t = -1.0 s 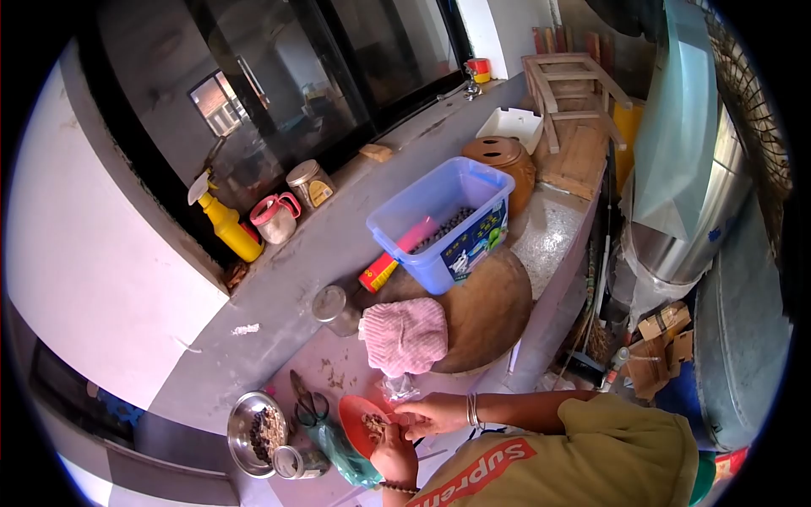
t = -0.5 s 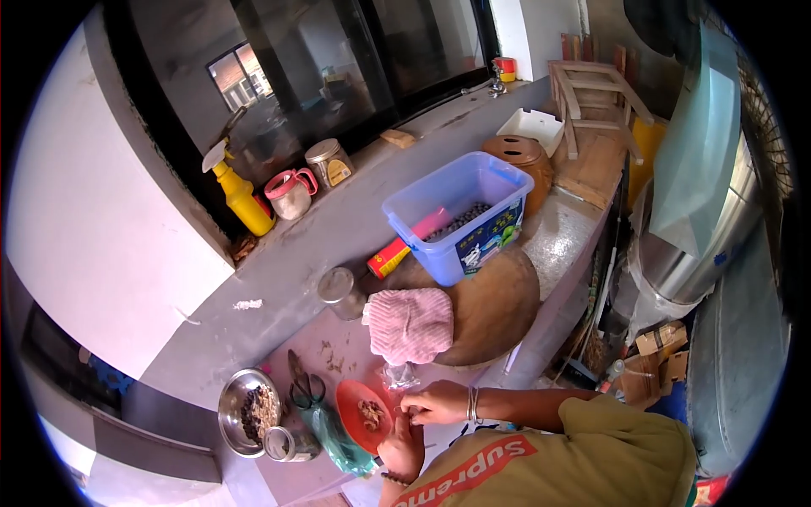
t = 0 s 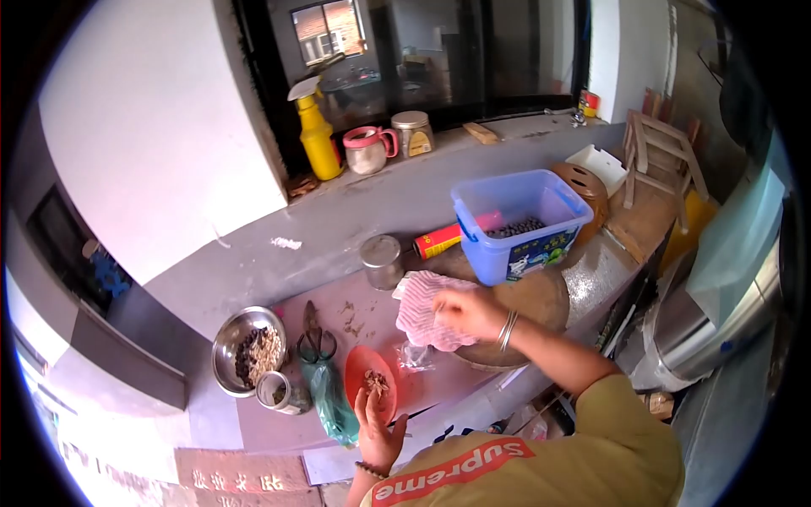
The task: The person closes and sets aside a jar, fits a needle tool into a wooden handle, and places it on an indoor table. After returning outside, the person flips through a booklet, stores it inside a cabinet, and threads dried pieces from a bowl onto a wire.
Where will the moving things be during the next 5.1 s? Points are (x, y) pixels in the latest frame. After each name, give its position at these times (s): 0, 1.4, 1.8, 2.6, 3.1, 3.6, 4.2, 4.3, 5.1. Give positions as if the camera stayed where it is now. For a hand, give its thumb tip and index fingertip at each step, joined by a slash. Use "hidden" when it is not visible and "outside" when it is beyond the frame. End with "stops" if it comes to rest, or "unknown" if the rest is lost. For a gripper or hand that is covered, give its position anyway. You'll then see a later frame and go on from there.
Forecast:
thin metal wire: hidden hidden (357, 122) (388, 96) (395, 128) (366, 398) (361, 426) (365, 427) (373, 435)
left hand: (403, 419)/(375, 393) (359, 479)/(325, 466) (359, 473)/(322, 461) (380, 459)/(348, 443) (391, 452)/(360, 434) (380, 417)/(362, 395) (362, 432)/(368, 423) stops
right hand: (439, 315)/(437, 310) (360, 129)/(356, 108) (358, 122)/(356, 122) (403, 92)/(397, 92) (410, 126)/(400, 123) (377, 400)/(364, 394) (375, 430)/(355, 414) (376, 430)/(356, 414) (388, 438)/(381, 432)

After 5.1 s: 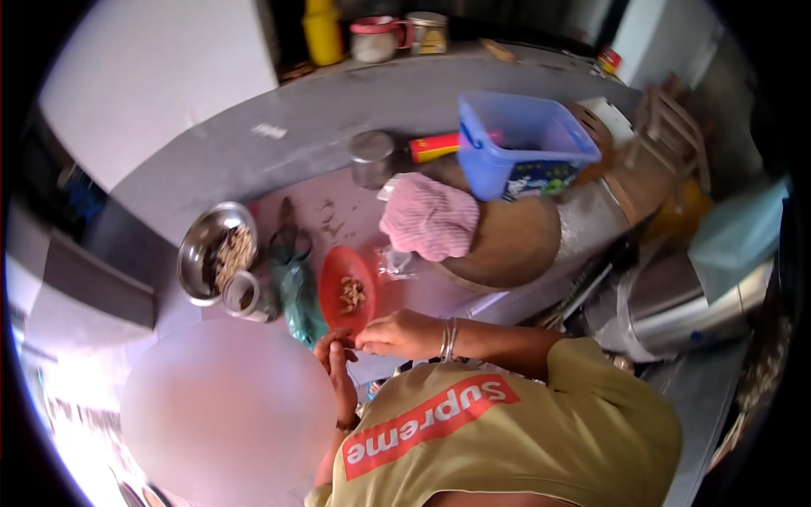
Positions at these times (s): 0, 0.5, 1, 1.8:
left hand: (333, 343)/(343, 333) (351, 318)/(365, 313) (379, 297)/(393, 297) (392, 325)/(375, 299)
right hand: (369, 352)/(361, 345) (384, 356)/(387, 348) (417, 355)/(407, 345) (396, 345)/(387, 331)

